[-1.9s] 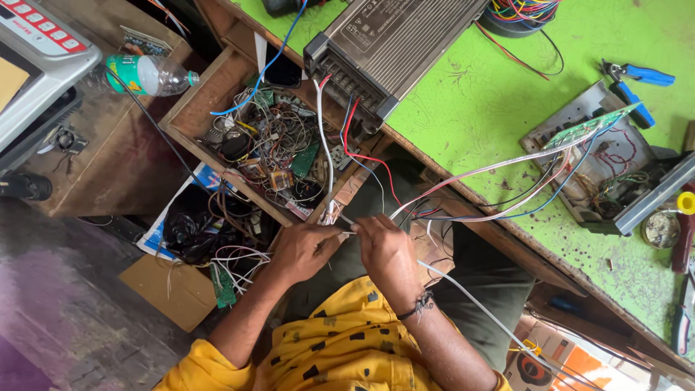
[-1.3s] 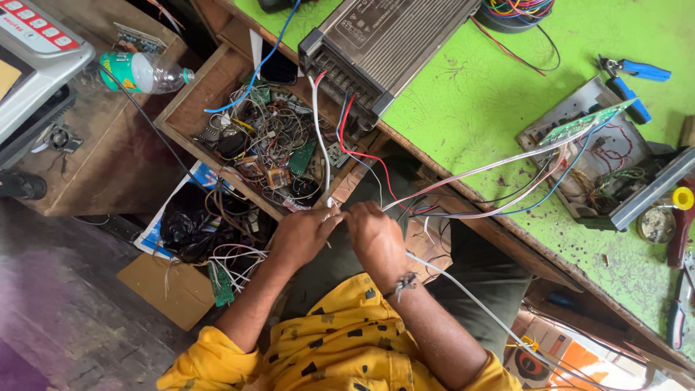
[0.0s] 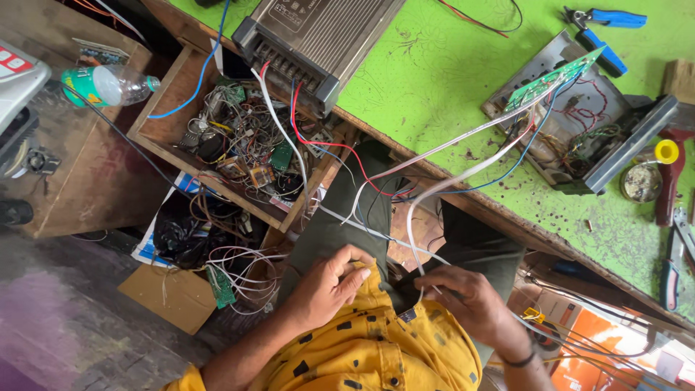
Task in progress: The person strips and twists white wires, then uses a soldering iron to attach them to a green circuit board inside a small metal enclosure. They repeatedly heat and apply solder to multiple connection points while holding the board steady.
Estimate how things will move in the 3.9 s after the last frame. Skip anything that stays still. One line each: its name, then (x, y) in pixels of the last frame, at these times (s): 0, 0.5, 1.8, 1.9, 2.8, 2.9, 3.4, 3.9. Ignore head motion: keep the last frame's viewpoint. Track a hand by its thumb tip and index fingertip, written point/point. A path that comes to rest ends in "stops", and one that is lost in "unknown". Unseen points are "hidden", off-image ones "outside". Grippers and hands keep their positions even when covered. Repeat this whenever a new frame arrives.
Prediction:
white twin wire: (451, 181) (435, 165) (435, 178) (437, 176) (421, 198) (425, 200) (424, 187) (429, 185)
thin brown twin wire: hidden (297, 262) (275, 259) (278, 257) (290, 268) (293, 270) (296, 268) (299, 270)
left hand: (368, 273)/(369, 266) (363, 273)/(364, 261) (336, 234)/(336, 232) (337, 233)/(337, 233) (336, 276)/(335, 271) (342, 278)/(339, 273) (349, 272)/(347, 263) (350, 274)/(347, 266)
right hand: (432, 294)/(422, 281) (385, 255)/(379, 247) (347, 257)/(353, 238) (348, 255)/(353, 240) (350, 296)/(353, 284) (357, 294)/(361, 284) (377, 274)/(365, 280) (361, 280)/(364, 268)

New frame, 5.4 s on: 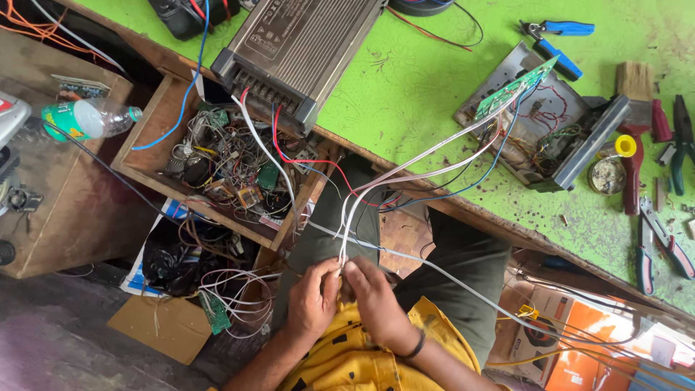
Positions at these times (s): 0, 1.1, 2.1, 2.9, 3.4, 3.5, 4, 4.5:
left hand: (334, 272)/(333, 262) (313, 269)/(309, 259) stops
right hand: (344, 275)/(344, 272) (574, 193)/(574, 190) (551, 193)/(558, 182) (546, 196)/(555, 197) (554, 195)/(568, 188) stops

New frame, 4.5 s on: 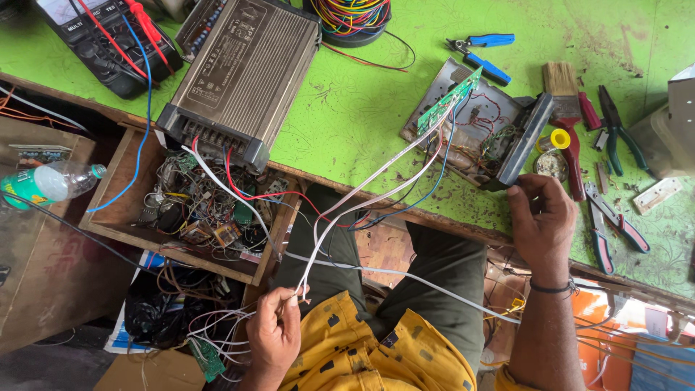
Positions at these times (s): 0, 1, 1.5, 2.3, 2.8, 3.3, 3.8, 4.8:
green circuit board with coloured wires: (448, 102) (448, 102) (448, 102) (448, 102) (448, 102) (448, 102) (438, 93) (426, 157)
small open metal enclosure: (478, 126) (478, 126) (478, 126) (478, 126) (478, 126) (478, 126) (478, 126) (454, 141)
left hand: (294, 299)/(290, 289) (280, 303)/(274, 294) (278, 300)/(273, 292) (284, 297)/(283, 291) (282, 307)/(278, 301) (400, 359)/(414, 324) (422, 120)/(402, 102) (408, 166)/(412, 96)
right hand: (513, 188)/(521, 183) (567, 305)/(574, 295) (622, 287)/(642, 284) (602, 298)/(635, 299) (328, 318)/(311, 303) (504, 212)/(516, 200) (470, 185)/(512, 162) (503, 157)/(507, 124)

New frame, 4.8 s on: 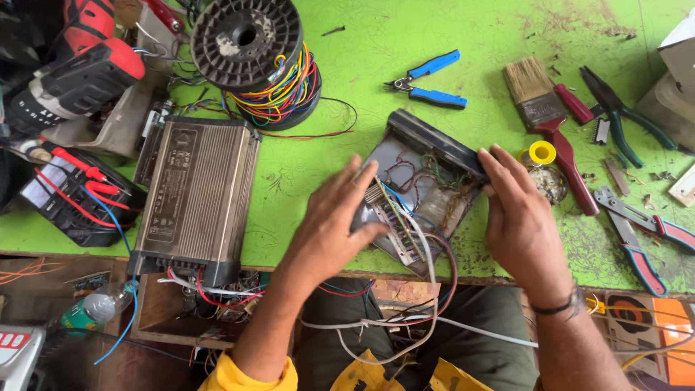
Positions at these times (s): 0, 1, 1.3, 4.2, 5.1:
white twin wire: (432, 277) (496, 254) (487, 272) hidden (479, 297)
white twin wire: (451, 293) (512, 334) (499, 307) hidden (461, 300)
green circuit board with coloured wires: (399, 219) (413, 245) (410, 244) hidden (416, 215)
small open metal enclosure: (426, 190) (412, 178) stops
green circuit board with white wires: hidden hidden hidden outside (437, 359)
left hand: (387, 228)/(365, 160) (386, 263)/(358, 234) (388, 266)/(359, 237) outside (412, 380)/(395, 368)
right hand: (490, 189)/(483, 153) (494, 263)/(495, 283) (477, 296)/(508, 271) (360, 350)/(340, 329) outside/(418, 334)

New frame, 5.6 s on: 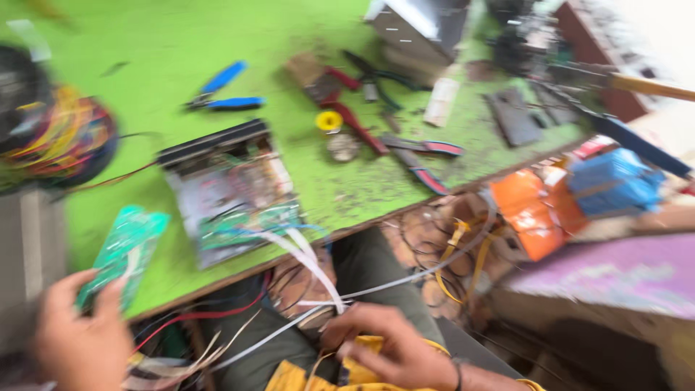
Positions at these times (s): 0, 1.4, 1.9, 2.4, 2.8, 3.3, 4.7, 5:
white twin wire: (313, 267) (269, 285) stops
white twin wire: (323, 277) (281, 284) stops
green circuit board with white wires: (125, 255) (141, 280) (136, 283) (133, 282) (130, 284) (137, 279) (125, 290) (126, 289)
blue-handled soldering iron: (619, 133) (424, 133) (277, 237) (240, 241) (244, 237) (236, 243) (191, 287) (193, 286)
left hand: (117, 286)/(95, 285) (127, 295)/(132, 271) (141, 292)/(136, 275) (141, 291)/(136, 274) (139, 293)/(131, 273) (136, 290)/(128, 280) (123, 290)/(127, 275) (125, 290)/(128, 276)
right hand: (355, 340)/(342, 323) (433, 141)/(440, 137) (307, 224)/(308, 219) (264, 223)/(265, 223) (263, 218)/(276, 224) (253, 226)/(271, 230) (232, 295)/(219, 280) (232, 292)/(221, 278)

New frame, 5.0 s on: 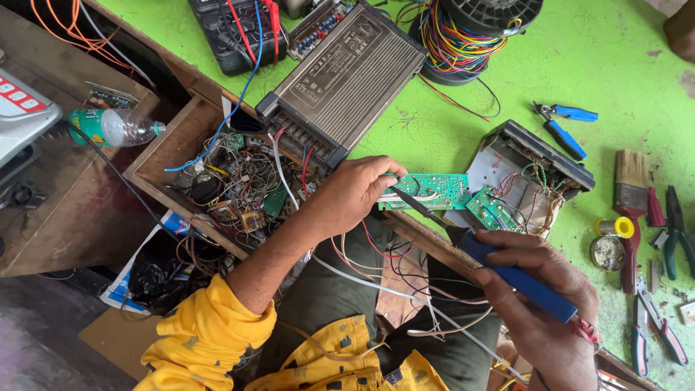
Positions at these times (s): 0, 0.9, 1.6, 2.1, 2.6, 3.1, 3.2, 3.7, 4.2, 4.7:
green circuit board with coloured wires: (496, 212) (496, 212) (496, 212) (496, 212) (496, 212) (496, 212) (496, 212) (505, 226) (487, 228) (476, 233)
green circuit board with white wires: (421, 191) (433, 193) (510, 218) (424, 206) (285, 280) (211, 319) (211, 319) hidden hidden hidden
blue-handled soldering iron: (476, 245) (605, 274) (666, 388) (592, 265) (590, 266) (592, 266) (594, 264) (649, 291) outside (570, 365)
left hand: (393, 180)/(401, 173) (415, 170)/(424, 153) (500, 198)/(518, 155) (388, 228)/(386, 177) (186, 280)/(174, 281) (215, 277)/(204, 300) (228, 270)/(215, 293) (507, 232)/(483, 206) (480, 219)/(483, 206) (469, 220)/(469, 209)
right hand: (482, 276)/(491, 261) (578, 301)/(589, 300) (605, 379)/(608, 372) (496, 272)/(539, 251) (501, 272)/(537, 256) (496, 270)/(541, 249) (498, 268)/(540, 247) (494, 265)/(533, 247) (623, 314)/(636, 296) (585, 387)/(610, 375)

